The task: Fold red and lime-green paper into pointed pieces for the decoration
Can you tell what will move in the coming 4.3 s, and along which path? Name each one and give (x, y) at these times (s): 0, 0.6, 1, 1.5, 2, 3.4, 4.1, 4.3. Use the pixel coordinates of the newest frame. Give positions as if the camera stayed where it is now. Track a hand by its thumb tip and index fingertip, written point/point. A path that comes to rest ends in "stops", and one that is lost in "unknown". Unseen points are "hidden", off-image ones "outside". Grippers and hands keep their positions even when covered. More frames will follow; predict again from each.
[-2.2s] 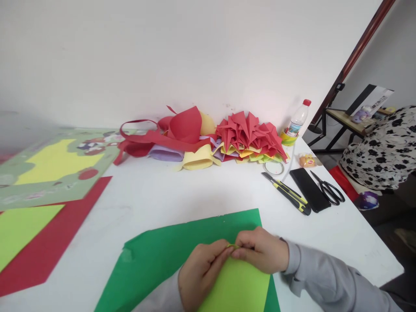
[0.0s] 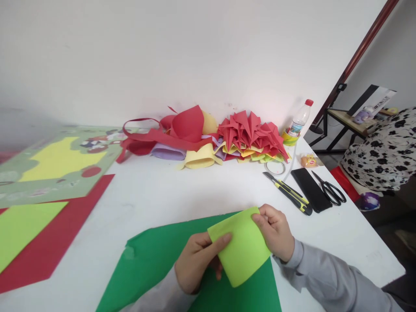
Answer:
folded lime-green paper square: (240, 244) (240, 245) (242, 242) (238, 248) (241, 244) (248, 227) (247, 226) (244, 231)
left hand: (235, 236)/(234, 252) (226, 226)/(228, 252) (233, 234)/(222, 259) (243, 245)/(240, 259) (238, 245)/(229, 270) (241, 250)/(228, 269) (246, 262)/(230, 268) (247, 261)/(246, 261)
right hand: (253, 215)/(257, 227) (255, 212)/(258, 224) (257, 210)/(261, 222) (253, 217)/(257, 229) (257, 211)/(259, 223) (265, 202)/(264, 213) (260, 201)/(262, 213) (257, 205)/(260, 216)

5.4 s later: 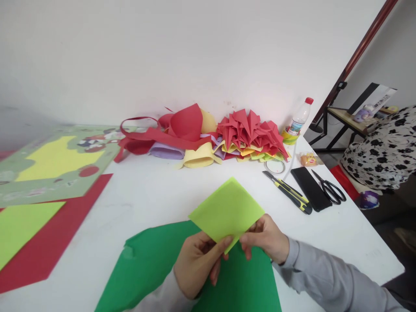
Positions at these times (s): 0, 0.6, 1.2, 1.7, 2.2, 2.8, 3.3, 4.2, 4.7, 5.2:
folded lime-green paper square: (227, 214) (231, 219) (230, 222) (230, 217) (233, 220) (238, 218) (238, 212) (233, 223) stops
left hand: (237, 237)/(226, 257) (228, 231)/(223, 262) (242, 248)/(232, 267) (237, 242)/(230, 251) (238, 244)/(228, 256) (230, 244)/(217, 253) (224, 237)/(202, 249) (240, 248)/(223, 270) (238, 249)/(222, 271) (236, 247)/(220, 267)
right hand: (238, 243)/(236, 244) (239, 246)/(243, 255) (236, 260)/(234, 261) (236, 254)/(237, 256) (237, 251)/(239, 252) (240, 247)/(247, 249) (242, 239)/(248, 242) (236, 254)/(231, 240) (237, 257)/(228, 232) (239, 256)/(231, 228)

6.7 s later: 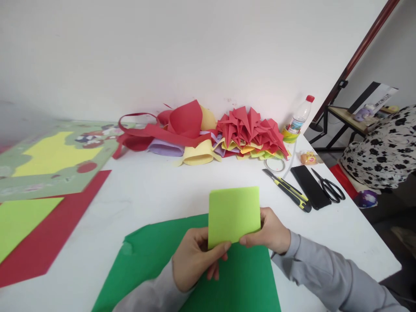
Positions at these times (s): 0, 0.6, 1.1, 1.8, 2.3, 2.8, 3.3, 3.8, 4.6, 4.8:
folded lime-green paper square: (234, 216) (234, 217) (237, 212) (235, 208) (233, 202) (240, 213) (239, 210) (242, 282) (241, 290) (233, 287)
left hand: (237, 243)/(224, 259) (235, 245)/(223, 258) (230, 240)/(215, 249) (224, 239)/(203, 248) (219, 229)/(208, 236) (222, 229)/(220, 237) (218, 226)/(214, 239) (223, 262)/(216, 271) (236, 249)/(221, 270) (230, 242)/(217, 263)
right hand: (239, 248)/(234, 230) (241, 249)/(233, 227) (243, 242)/(237, 222) (243, 236)/(240, 214) (248, 223)/(251, 219) (245, 227)/(239, 217) (244, 226)/(243, 230) (238, 244)/(237, 249) (231, 257)/(241, 263) (236, 257)/(241, 261)

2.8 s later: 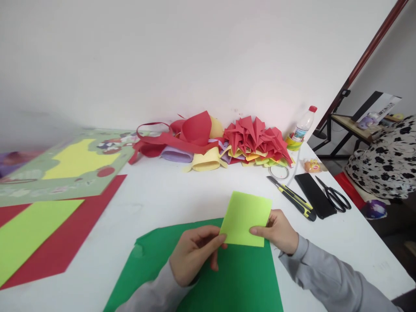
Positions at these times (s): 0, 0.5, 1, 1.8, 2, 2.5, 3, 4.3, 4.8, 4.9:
folded lime-green paper square: (246, 219) (245, 216) (249, 289) (248, 298) (240, 294) (225, 275) (223, 270) (226, 251) (235, 240) (235, 237)
left hand: (229, 234)/(226, 242) (225, 231)/(221, 244) (230, 268)/(223, 277) (242, 255)/(228, 276) (237, 248)/(224, 269) (219, 228)/(209, 250) (216, 225)/(206, 246) (223, 223)/(224, 230) (223, 223)/(221, 223) (223, 223)/(222, 224)
right hand: (251, 233)/(245, 224) (251, 232)/(249, 236) (245, 249)/(243, 255) (237, 264)/(247, 270) (243, 264)/(247, 268) (249, 246)/(254, 254) (249, 241)/(258, 247) (255, 225)/(256, 232) (253, 220)/(257, 230) (256, 216)/(257, 226)

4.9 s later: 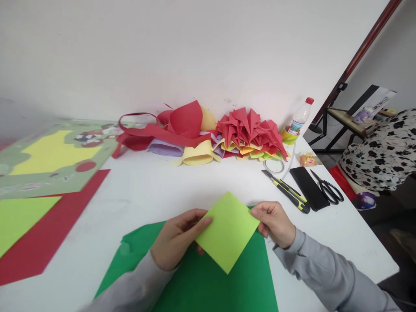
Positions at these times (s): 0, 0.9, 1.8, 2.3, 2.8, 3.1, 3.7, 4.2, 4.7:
folded lime-green paper square: (228, 231) (229, 215) (227, 215) (229, 217) (228, 220) (229, 219) (230, 220) (223, 222) (218, 224)
left hand: (215, 218)/(215, 219) (231, 246)/(230, 237) (232, 244)/(227, 241) (233, 248)/(227, 242) (226, 225)/(219, 240) (223, 223)/(218, 233) (210, 213)/(211, 224) (224, 237)/(222, 232) (232, 244)/(225, 236)
right hand: (249, 211)/(251, 220) (253, 202)/(254, 210) (248, 208)/(251, 212) (247, 211)/(248, 217) (247, 213)/(250, 219) (248, 212)/(251, 219) (248, 213)/(250, 219) (252, 219)/(243, 211) (247, 226)/(246, 204)

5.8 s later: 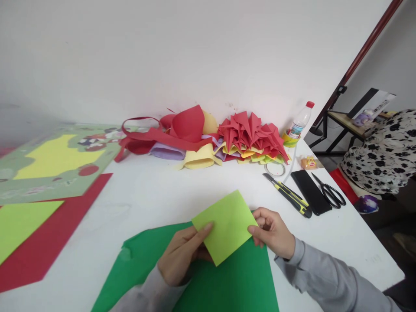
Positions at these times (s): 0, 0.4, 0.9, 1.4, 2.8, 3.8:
folded lime-green paper square: (225, 226) (226, 227) (228, 221) (231, 216) (227, 257) (222, 270)
left hand: (217, 222)/(219, 234) (205, 215)/(208, 219) (226, 241)/(224, 232) (227, 239)/(223, 231) (219, 234)/(219, 245) (218, 236)/(217, 250)
right hand: (246, 228)/(250, 228) (246, 227)/(251, 227) (248, 222)/(251, 223) (249, 220)/(253, 220) (243, 235)/(244, 238) (243, 235)/(245, 243)

